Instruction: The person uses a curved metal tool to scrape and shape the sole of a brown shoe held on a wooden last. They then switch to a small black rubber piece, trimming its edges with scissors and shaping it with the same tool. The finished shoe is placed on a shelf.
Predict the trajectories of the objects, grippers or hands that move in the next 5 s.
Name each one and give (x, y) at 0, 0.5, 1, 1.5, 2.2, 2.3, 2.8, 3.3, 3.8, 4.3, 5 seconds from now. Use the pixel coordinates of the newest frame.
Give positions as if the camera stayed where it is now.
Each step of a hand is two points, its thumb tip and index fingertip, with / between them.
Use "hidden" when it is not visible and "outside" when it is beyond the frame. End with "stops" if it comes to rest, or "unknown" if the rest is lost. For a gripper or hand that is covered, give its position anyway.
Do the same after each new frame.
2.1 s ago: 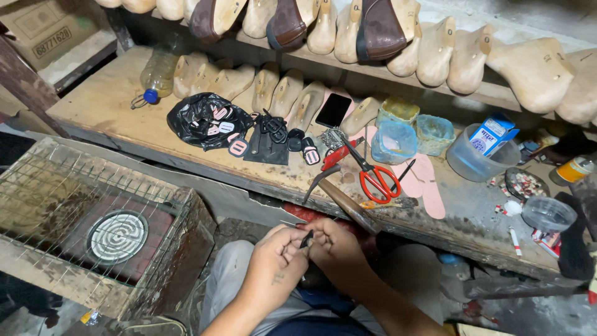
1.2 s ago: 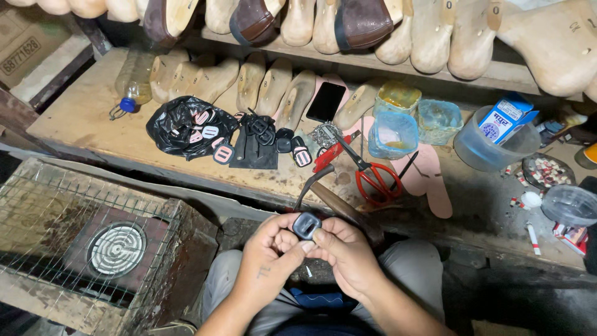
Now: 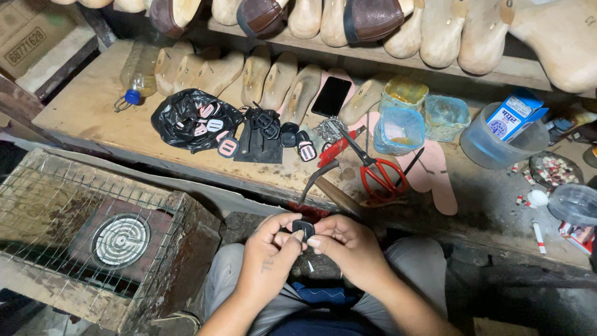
small black leather-covered buckle: (302, 230) (303, 234) (304, 229) (294, 182) (293, 183) (292, 182) (303, 186) (304, 187) (305, 185) (302, 194) (305, 208)
cobbler's hammer with curved metal head and wooden handle: (336, 193) (336, 193) (336, 193) (339, 188) (334, 195) (337, 196) (329, 198) (322, 191) (323, 186) (358, 217) (336, 237)
left hand: (301, 237)/(302, 220) (303, 241)/(303, 224) (301, 233)/(302, 228) (292, 193)/(294, 185) (287, 190)/(290, 182) (289, 189)/(289, 182) (302, 195)/(299, 189) (301, 194)/(299, 191) (298, 195)/(299, 191) (296, 197)/(297, 186) (302, 212)/(306, 198)
right hand: (316, 241)/(315, 231) (313, 246)/(307, 236) (318, 234)/(320, 224) (351, 216)/(352, 193) (337, 218)/(341, 195) (338, 219)/(342, 197) (332, 218)/(338, 192) (327, 211)/(331, 184) (327, 206)/(331, 181) (337, 225)/(339, 215) (323, 240)/(325, 232)

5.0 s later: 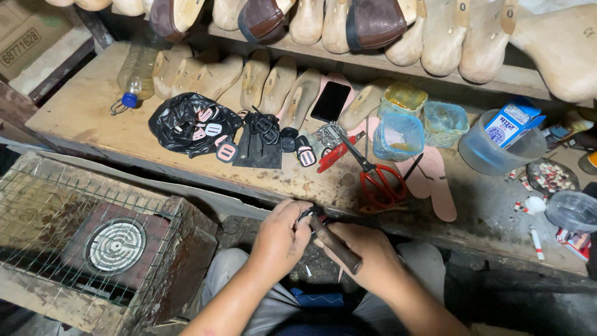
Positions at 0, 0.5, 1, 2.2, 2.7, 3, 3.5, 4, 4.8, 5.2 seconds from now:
small black leather-covered buckle: (306, 216) (314, 228) (316, 237) (297, 192) (297, 192) (294, 193) (292, 193) (292, 188) (290, 206) (299, 219)
cobbler's hammer with curved metal head and wooden handle: (337, 245) (345, 260) (346, 255) (344, 187) (321, 192) (320, 185) (319, 189) (329, 187) (327, 244) (337, 237)
left hand: (302, 220)/(306, 206) (310, 233)/(313, 218) (314, 245)/(316, 227) (301, 205)/(299, 194) (299, 203)/(295, 196) (299, 202)/(288, 185) (300, 201)/(287, 184) (290, 195)/(289, 185) (288, 206)/(293, 200) (295, 221)/(306, 210)
right hand: (324, 249)/(326, 240) (326, 238)/(314, 227) (326, 249)/(318, 242) (336, 204)/(344, 176) (322, 203)/(313, 187) (325, 198)/(315, 182) (324, 205)/(313, 185) (336, 201)/(333, 185) (313, 241)/(321, 236) (320, 246)/(319, 235)

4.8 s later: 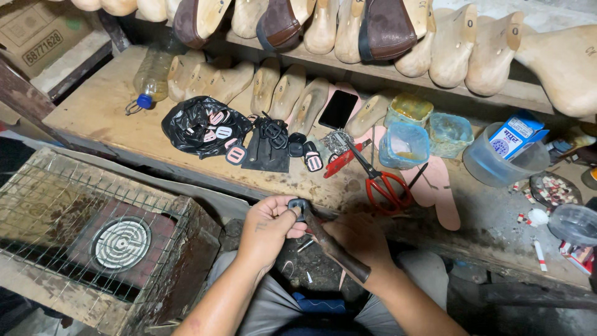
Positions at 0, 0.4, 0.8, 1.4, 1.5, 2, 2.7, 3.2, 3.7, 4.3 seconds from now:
small black leather-covered buckle: (298, 209) (306, 222) (305, 214) (308, 230) (311, 225) (311, 228) (308, 226) (299, 226) (306, 225) (310, 224)
cobbler's hammer with curved metal head and wooden handle: (334, 247) (344, 240) (343, 258) (345, 249) (341, 254) (341, 258) (349, 246) (331, 265) (338, 254) (355, 238)
left hand: (296, 209)/(301, 203) (303, 223)/(313, 213) (296, 215)/(302, 202) (303, 230)/(313, 222) (300, 226)/(309, 216) (300, 231)/(313, 219) (306, 230)/(309, 222) (297, 227)/(302, 219) stops
right hand: (320, 244)/(327, 239) (326, 249)/(326, 237) (325, 255)/(327, 244) (319, 250)/(328, 250) (319, 251)/(329, 249) (324, 253)/(326, 246) (325, 251)/(332, 248) (317, 258)/(326, 254) (315, 252)/(320, 246) (326, 238)/(327, 218)

